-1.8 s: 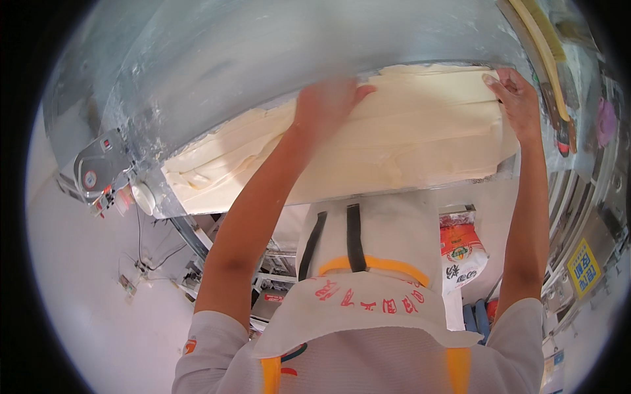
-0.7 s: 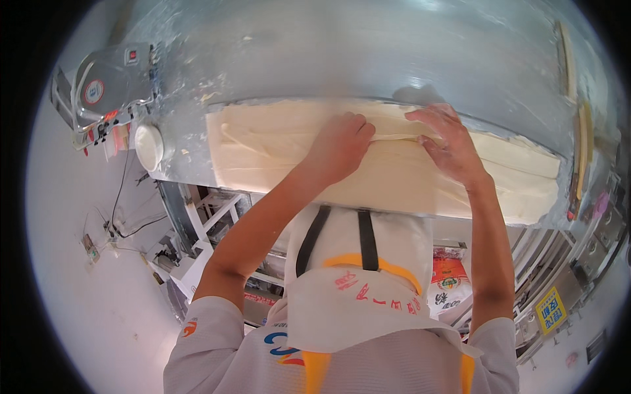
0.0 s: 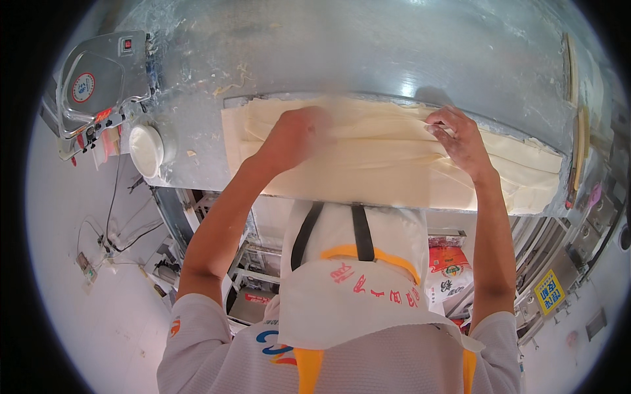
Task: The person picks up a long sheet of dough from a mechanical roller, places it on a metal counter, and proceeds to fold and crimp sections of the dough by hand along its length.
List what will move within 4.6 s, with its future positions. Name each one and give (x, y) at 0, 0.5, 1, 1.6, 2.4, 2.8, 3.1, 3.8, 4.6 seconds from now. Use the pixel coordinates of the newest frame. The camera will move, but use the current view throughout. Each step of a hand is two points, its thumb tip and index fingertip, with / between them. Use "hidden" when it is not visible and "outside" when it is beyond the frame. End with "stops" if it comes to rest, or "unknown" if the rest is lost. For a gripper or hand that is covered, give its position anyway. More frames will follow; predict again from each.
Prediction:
long layered dough sheet: (394, 156) (389, 166) (383, 157) (376, 152) (368, 152) (359, 159) (379, 149) (357, 159) (352, 149)
left hand: (331, 141)/(323, 129) (328, 128)/(326, 115) (328, 124)/(327, 106) (330, 113)/(326, 102) (320, 91)/(318, 88) (256, 135)/(262, 118) (255, 139)/(262, 127) (251, 129)/(253, 115) (250, 157)/(245, 146)
right hand: (433, 129)/(431, 123) (349, 126)/(343, 113) (350, 107)/(347, 101) (342, 100)/(340, 95) (342, 87)/(342, 84) (327, 122)/(332, 111) (315, 159)/(320, 148) (316, 109)/(318, 104) (278, 166)/(269, 161)

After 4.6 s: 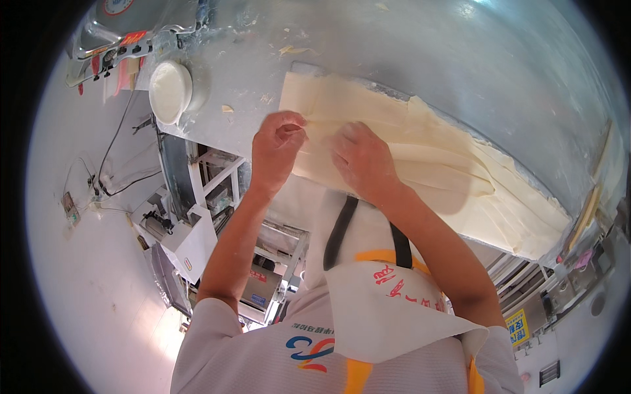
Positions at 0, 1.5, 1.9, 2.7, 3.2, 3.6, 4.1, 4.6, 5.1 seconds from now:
long layered dough sheet: (419, 163) (415, 162) (415, 164) (414, 163) (412, 164) (412, 163) (410, 163) (408, 161) (405, 160)
left hand: (303, 135)/(302, 122) (310, 111)/(314, 114) (308, 114)/(312, 115) (307, 116)/(311, 116) (306, 121)/(310, 119) (306, 124)/(311, 121) (304, 128)/(314, 127) (306, 131)/(310, 127) (302, 151)/(307, 154)
right hand: (336, 156)/(328, 147) (326, 144)/(335, 135) (324, 145)/(333, 135) (322, 149)/(336, 148) (318, 154)/(332, 150) (318, 154)/(338, 151) (319, 151)/(339, 152) (316, 156)/(331, 156) (309, 173)/(314, 172)

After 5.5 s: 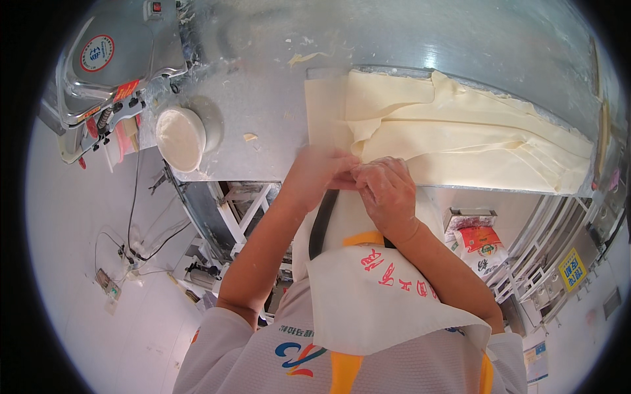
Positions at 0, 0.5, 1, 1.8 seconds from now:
left hand: (353, 156)/(356, 163) (342, 159)/(341, 161) (354, 155)/(351, 154) (347, 159)/(348, 158)
right hand: (362, 179)/(365, 183) (373, 170)/(373, 160) (371, 174)/(370, 164) (363, 146)/(366, 153)

